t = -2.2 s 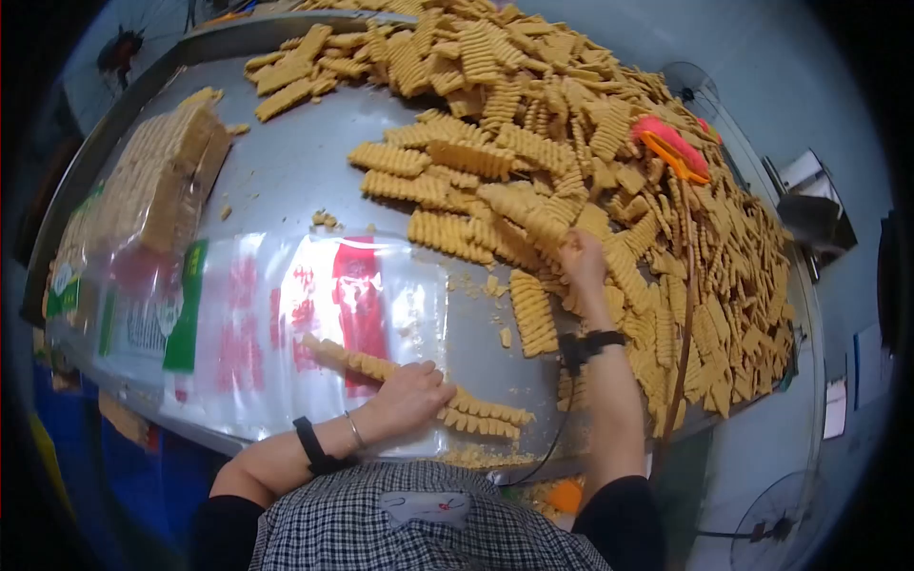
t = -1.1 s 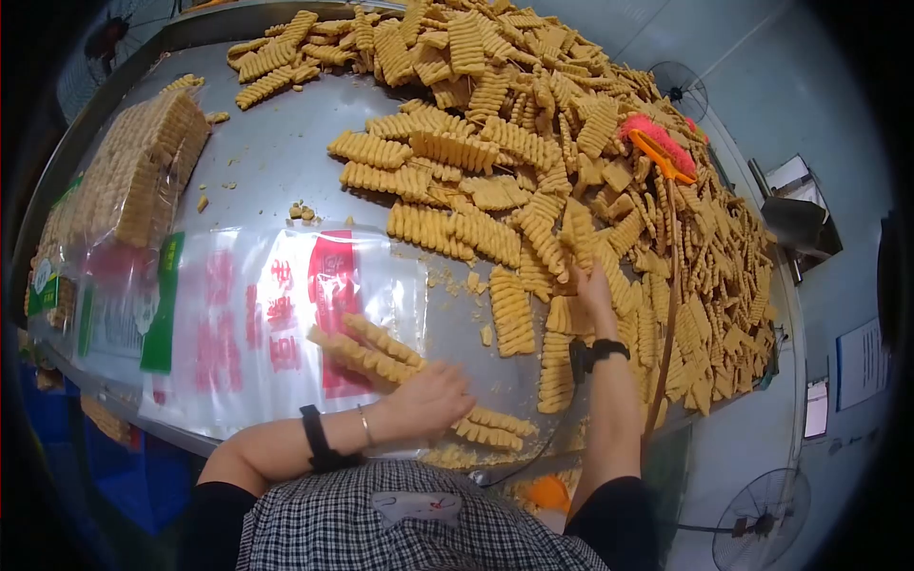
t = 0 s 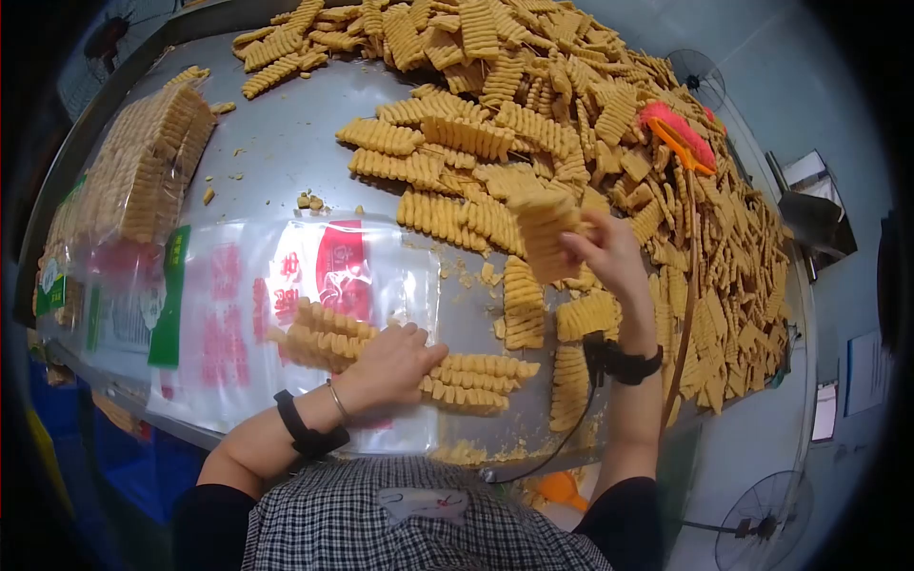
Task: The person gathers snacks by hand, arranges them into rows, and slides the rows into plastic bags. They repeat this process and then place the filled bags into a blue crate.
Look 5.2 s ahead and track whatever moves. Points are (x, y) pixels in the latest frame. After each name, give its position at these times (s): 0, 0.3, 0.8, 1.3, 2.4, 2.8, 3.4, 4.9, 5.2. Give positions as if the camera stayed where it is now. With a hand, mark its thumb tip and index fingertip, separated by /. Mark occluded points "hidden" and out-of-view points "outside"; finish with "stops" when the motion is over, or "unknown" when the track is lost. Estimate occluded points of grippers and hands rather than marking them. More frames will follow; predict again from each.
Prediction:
bunch of ridged yellow snacks: (407, 360) (424, 373) (416, 376) (410, 377) (397, 359) (416, 364) (412, 369) (389, 360) (396, 364)
left hand: (420, 383)/(438, 355) (435, 405)/(466, 390) (432, 404)/(454, 385) (423, 399)/(440, 384) (413, 393)/(441, 356) (426, 400)/(455, 366) (419, 409)/(443, 377) (397, 396)/(428, 341) (408, 399)/(440, 347)
right hand: (562, 229)/(558, 217) (389, 313)/(405, 300) (516, 230)/(523, 204) (610, 225)/(612, 206) (521, 174)/(516, 179) (431, 317)/(431, 313) (562, 245)/(561, 216) (534, 223)/(554, 211) (556, 222)/(570, 199)

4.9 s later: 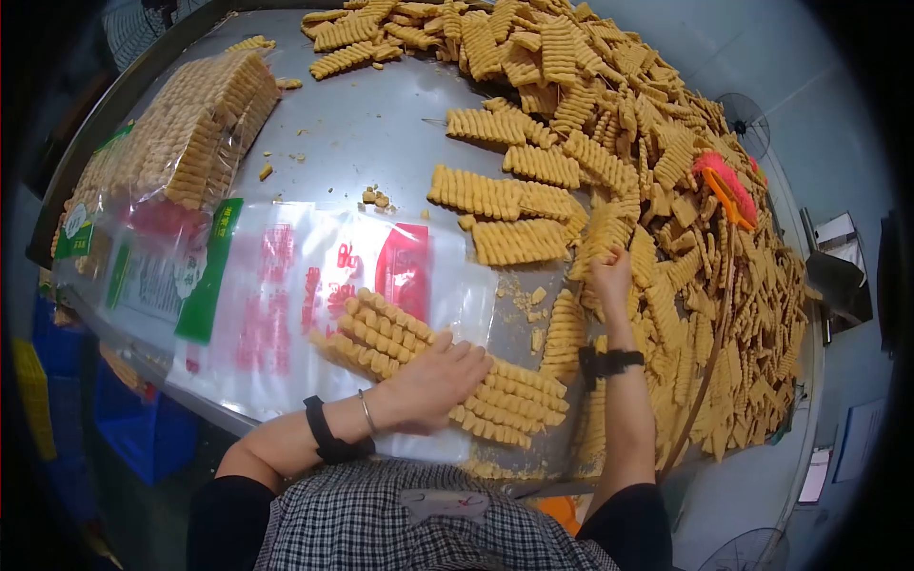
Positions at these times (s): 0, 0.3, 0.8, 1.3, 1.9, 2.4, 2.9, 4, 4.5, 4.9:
bunch of ridged yellow snacks: (443, 371) (448, 373) (447, 366) (431, 354) (609, 298) (474, 331) (477, 238) (208, 304) (200, 280) (200, 282)
clear plastic bag with red and green print: (328, 300) (328, 300) (328, 300) (328, 300) (329, 308) (329, 319) (437, 239) (222, 315) (207, 294) (206, 299)
left hand: (444, 407)/(485, 358) (454, 411)/(495, 366) (457, 415)/(499, 371) (462, 403)/(495, 336) (433, 323)/(419, 285) (384, 287)/(382, 250) (535, 375)/(544, 350) (196, 366)/(186, 368) (174, 348)/(165, 341) (472, 309)/(484, 287)
right hand: (591, 256)/(610, 247) (622, 265)/(637, 245) (479, 331)/(471, 314) (464, 430)/(477, 345) (628, 361)/(604, 310) (490, 393)/(485, 318) (493, 297)/(508, 226) (183, 317)/(175, 276) (486, 232)/(477, 214) (554, 176)/(564, 143)

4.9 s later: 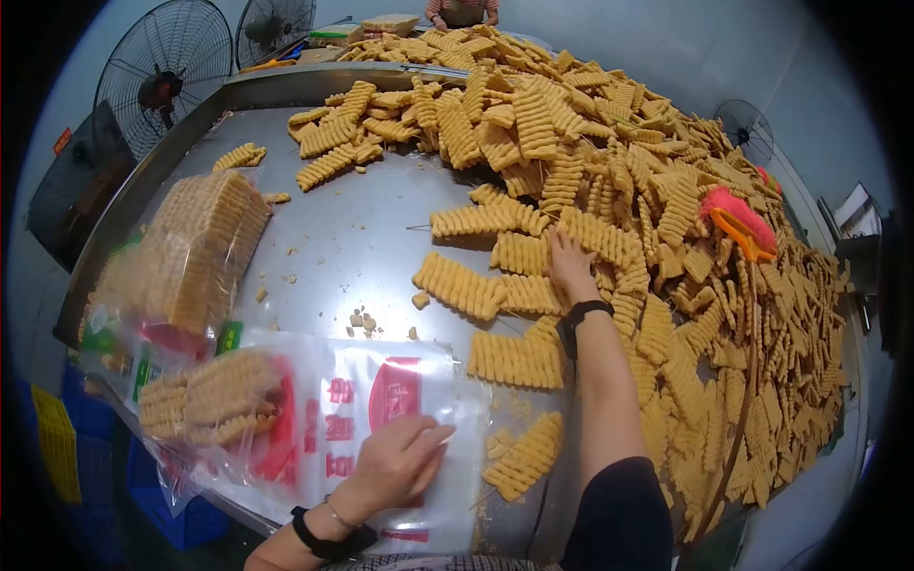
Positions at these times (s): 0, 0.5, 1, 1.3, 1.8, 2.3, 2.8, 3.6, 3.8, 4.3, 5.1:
bunch of ridged yellow snacks: hidden (436, 384) (364, 417) (371, 442) (421, 475) (437, 512) (450, 515) (456, 506) (460, 502) (459, 501) (465, 496)
left hand: (439, 447)/(446, 429) (483, 396)/(473, 343) (362, 406)/(351, 384) (372, 432)/(364, 408) (414, 441)/(422, 427) (445, 523)/(466, 515) (456, 528)/(455, 521) (461, 510)/(474, 500) (465, 507)/(478, 496) (461, 511)/(473, 502) (478, 511)/(489, 503)
right hand: (549, 264)/(554, 224) (495, 385)/(487, 373) (438, 303)/(462, 275) (557, 289)/(580, 251) (559, 544)/(563, 529) (509, 546)/(524, 533) (536, 383)/(543, 358) (500, 532)/(508, 522) (536, 361)/(537, 340) (540, 283)/(548, 269) (552, 288)/(564, 262)

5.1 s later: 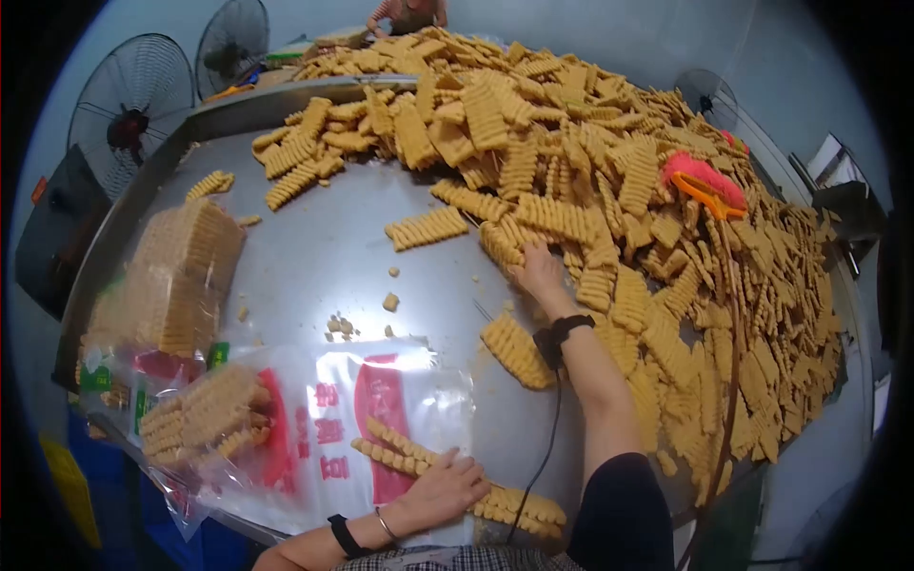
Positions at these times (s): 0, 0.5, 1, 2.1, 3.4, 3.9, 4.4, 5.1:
bunch of ridged yellow snacks: (457, 482) (456, 465) (453, 467) (459, 478) (481, 479) (487, 486) (475, 483) (470, 481)
left hand: (472, 496)/(482, 487) (464, 490)/(482, 456) (463, 492)/(483, 460) (491, 498)/(505, 486) (491, 515)/(510, 471) (481, 504)/(509, 472) (479, 500)/(517, 466) (475, 495)/(506, 461)
right hand: (519, 271)/(528, 244) (531, 390)/(526, 382) (581, 221)/(574, 237) (534, 231)/(531, 239) (623, 304)/(631, 297) unknown

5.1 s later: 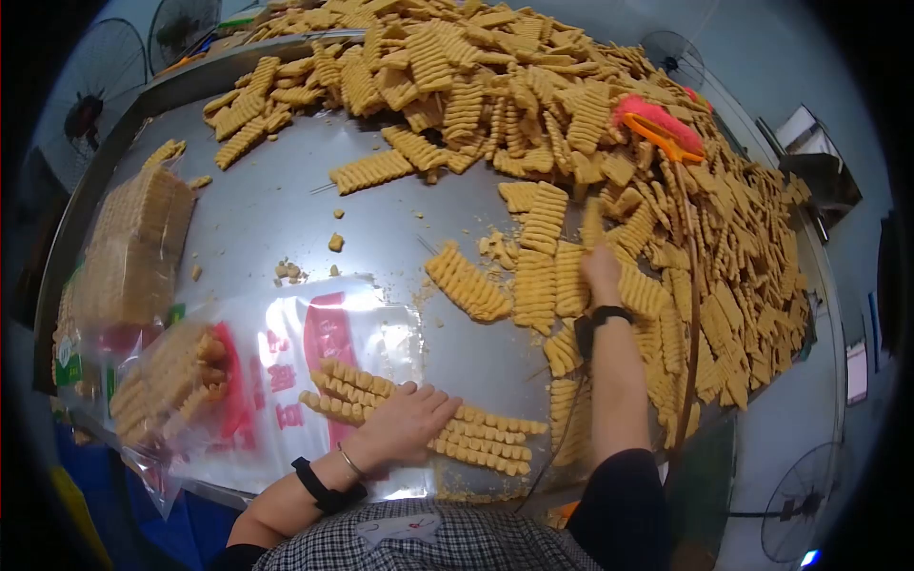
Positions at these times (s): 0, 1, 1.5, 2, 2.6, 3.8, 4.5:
bunch of ridged yellow snacks: (169, 385) (169, 385) (169, 385) (169, 385) (169, 385) (169, 385) (152, 411)
bunch of ridged yellow snacks: (421, 418) (427, 422) (437, 426) (432, 429) (421, 421) (372, 389) (248, 455)
clear plastic bag with red and green print: (177, 400) (177, 400) (177, 400) (177, 400) (177, 400) (161, 427) (170, 439)
left hand: (428, 433)/(456, 395) (440, 455)/(465, 420) (445, 469)/(480, 411) (446, 467)/(475, 414) (431, 446)/(468, 408) (103, 450)/(83, 423) (156, 441)/(142, 435)
right hand: (576, 251)/(599, 236) (586, 270)/(602, 268) (547, 431)/(537, 412) (634, 295)/(653, 282) (454, 400)/(447, 384) (393, 445)/(402, 336) (294, 491)/(243, 397)

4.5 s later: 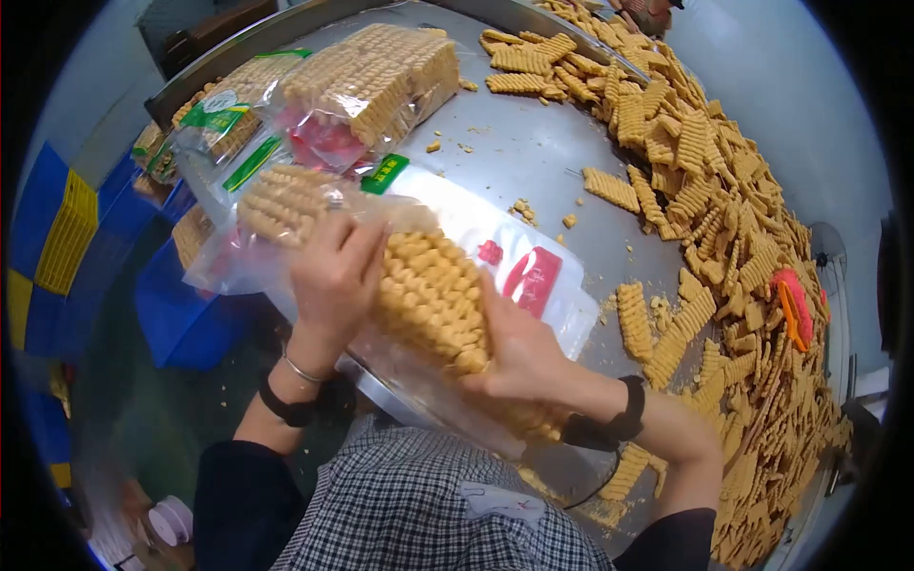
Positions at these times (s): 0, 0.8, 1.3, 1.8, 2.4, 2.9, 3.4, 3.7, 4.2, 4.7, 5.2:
bunch of ridged yellow snacks: (307, 214) (306, 214) (277, 218) (457, 289) (641, 346) (642, 369) (685, 381) (687, 377) (654, 371) (648, 361) (656, 362)
bunch of ridged yellow snacks: (450, 321) (433, 321) (432, 309) (531, 288) (667, 374) (666, 390) (640, 361) (638, 361) (606, 369) (601, 381) (600, 380)
clear plastic bag with red and green print: (314, 250) (321, 237) (293, 244) (522, 241) (677, 354) (672, 372) (663, 381) (661, 384) (625, 380) stops
left hand: (384, 240)/(379, 221) (323, 287)/(313, 262) (314, 283)/(309, 271) (644, 439)/(657, 432) (650, 481)/(660, 474) (635, 479)/(646, 469) (609, 498)/(615, 492) (608, 518)/(619, 511) (675, 386)/(684, 372) (637, 397)/(658, 364) (583, 392)/(578, 381)
right hand: (470, 379)/(493, 273) (442, 385)/(463, 275) (447, 370)/(465, 266) (512, 320)/(530, 271) (654, 408)/(633, 387) (650, 417)/(632, 393) (611, 367)/(657, 347) (614, 360)/(662, 331) (577, 380)/(594, 359) (624, 433)/(657, 427) (668, 483)/(680, 478)

